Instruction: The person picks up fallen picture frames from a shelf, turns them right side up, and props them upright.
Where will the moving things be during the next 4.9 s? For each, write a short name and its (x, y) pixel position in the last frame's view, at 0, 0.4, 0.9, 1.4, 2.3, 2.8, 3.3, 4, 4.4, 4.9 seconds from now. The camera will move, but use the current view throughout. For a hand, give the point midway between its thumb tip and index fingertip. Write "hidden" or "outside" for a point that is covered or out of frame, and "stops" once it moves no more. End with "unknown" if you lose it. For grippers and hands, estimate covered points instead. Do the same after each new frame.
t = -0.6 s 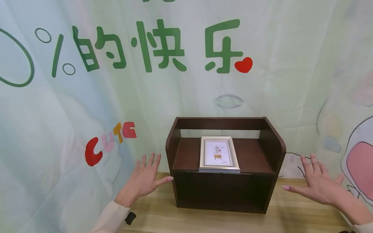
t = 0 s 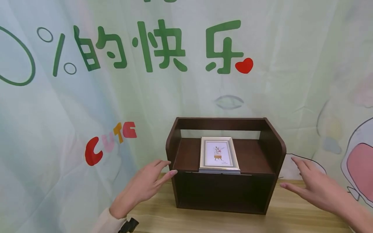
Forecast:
silver picture frame with plant print: (219, 154) (219, 154) (219, 154) (219, 154) (219, 154) (219, 153) (219, 152) (220, 146) (220, 141) (220, 137)
left hand: (167, 166) (175, 168) (185, 158) (193, 151) unknown
right hand: (277, 169) (263, 166) (244, 160) (233, 153) (226, 150) (225, 150) (224, 149) (228, 142) (229, 137) (229, 134)

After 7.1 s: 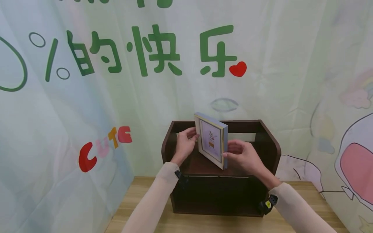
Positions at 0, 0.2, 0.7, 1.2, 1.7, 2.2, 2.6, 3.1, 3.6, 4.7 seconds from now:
left hand: (192, 131) (194, 130) (199, 130) (203, 129) (204, 129) (198, 121) (203, 123) (210, 130) stops
right hand: (215, 150) (212, 151) (207, 152) (206, 153) (206, 153) (207, 153) (206, 154) (207, 153) (212, 149) (208, 145)

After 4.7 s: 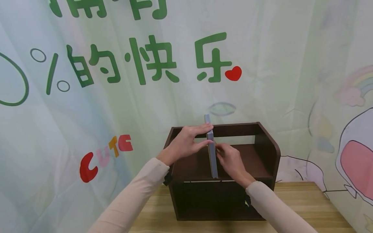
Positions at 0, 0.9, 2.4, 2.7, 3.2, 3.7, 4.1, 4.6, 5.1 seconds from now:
silver picture frame with plant print: (212, 147) (216, 147) (228, 149) (228, 150) (228, 150) (227, 147) stops
left hand: (206, 135) (214, 134) (234, 137) (235, 137) (235, 136) (222, 128) (213, 133) (210, 137) (213, 138)
right hand: (208, 149) (220, 150) (227, 155) (228, 155) (229, 155) (228, 154) (228, 159) (219, 161) (217, 158)

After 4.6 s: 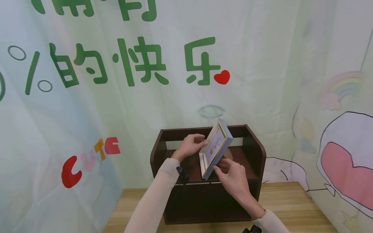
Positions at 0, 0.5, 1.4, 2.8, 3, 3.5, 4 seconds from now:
silver picture frame with plant print: (215, 148) (215, 148) (216, 148) (209, 146) (207, 145) stops
left hand: (200, 139) (202, 140) (199, 141) (185, 148) (184, 150) stops
right hand: (208, 162) (206, 160) (211, 160) (218, 149) stops

